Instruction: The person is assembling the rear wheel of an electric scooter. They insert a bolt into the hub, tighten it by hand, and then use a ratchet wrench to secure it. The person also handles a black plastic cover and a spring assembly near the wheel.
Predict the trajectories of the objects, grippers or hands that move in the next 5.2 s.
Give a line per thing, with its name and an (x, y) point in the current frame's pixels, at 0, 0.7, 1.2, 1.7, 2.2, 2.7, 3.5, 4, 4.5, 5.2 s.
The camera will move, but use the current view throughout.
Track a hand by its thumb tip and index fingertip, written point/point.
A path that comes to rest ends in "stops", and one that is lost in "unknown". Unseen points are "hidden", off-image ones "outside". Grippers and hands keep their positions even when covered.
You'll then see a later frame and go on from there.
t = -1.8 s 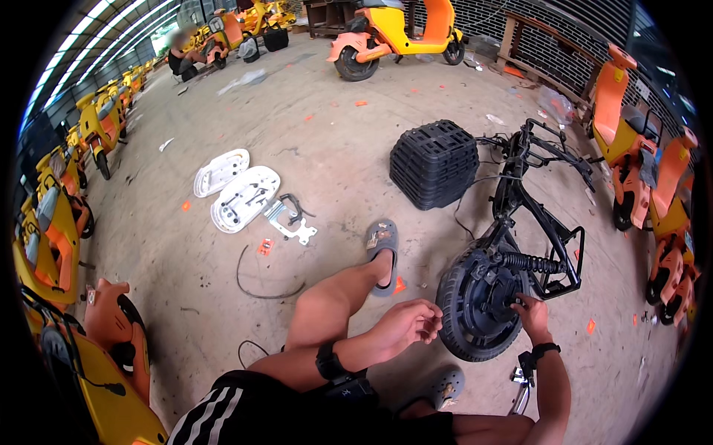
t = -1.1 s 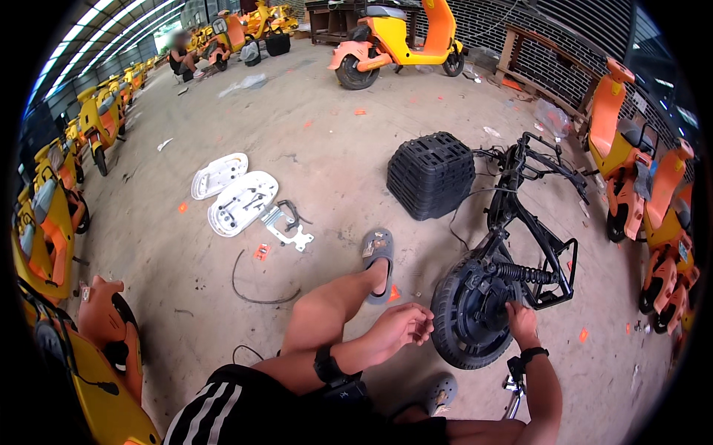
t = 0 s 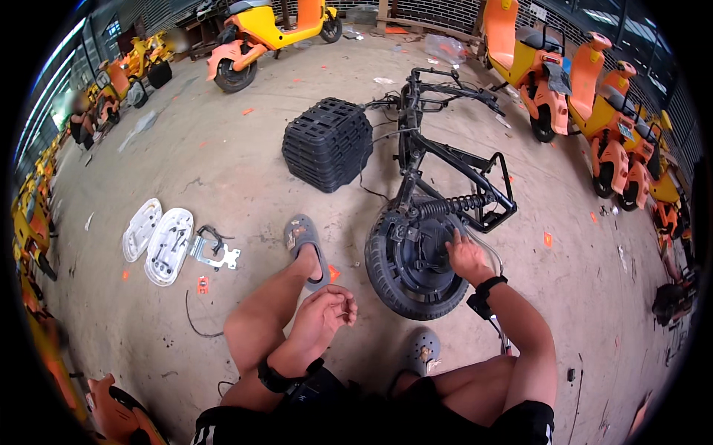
small metal axle nut: (449, 244) (458, 248) (457, 248) (456, 249) (455, 249) (456, 259) (456, 252) (455, 247) (458, 246) (462, 244)
left hand: (337, 296)/(347, 295) (355, 293)/(363, 293) (356, 291)/(364, 291) (351, 290)/(358, 290) (339, 295)/(347, 294) (342, 294)/(350, 293) (350, 293)/(357, 292) (338, 289)/(347, 287) (348, 291)/(355, 291) (354, 291)/(362, 291)
right hand: (446, 244)/(454, 230) (456, 249)/(456, 238) (457, 246)/(454, 241) (454, 252)/(455, 240) (456, 253)/(455, 242) (453, 263)/(459, 239) (463, 273)/(464, 239) (465, 260)/(463, 239) (459, 234)/(457, 235) (461, 253)/(456, 243)

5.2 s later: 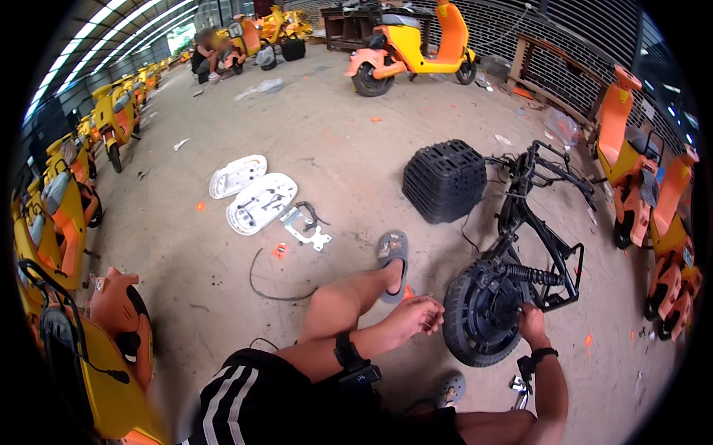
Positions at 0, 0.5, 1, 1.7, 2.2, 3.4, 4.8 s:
left hand: (431, 310)/(437, 313) (445, 309)/(450, 312) (443, 289)/(444, 294) (478, 320)/(483, 305) stops

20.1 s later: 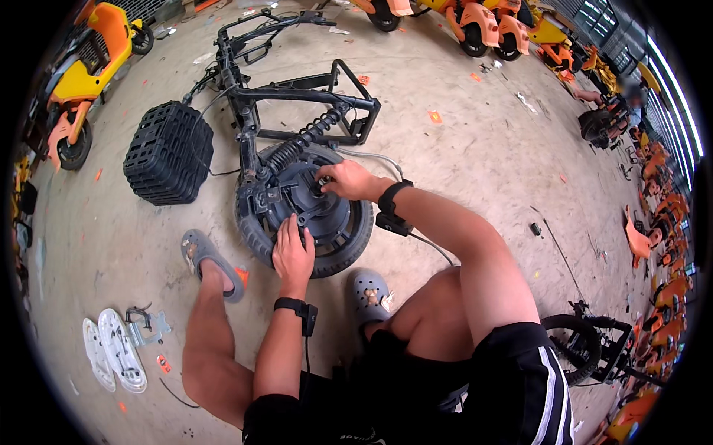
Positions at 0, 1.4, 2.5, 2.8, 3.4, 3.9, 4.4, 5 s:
small metal axle nut: (322, 181) (318, 180) (322, 180) (333, 166) (320, 177) stops
right hand: (320, 190)/(319, 180) (319, 188)/(316, 178) (313, 191)/(321, 179) (318, 172)/(324, 166) (318, 176)/(323, 173) (324, 188)/(318, 176) stops

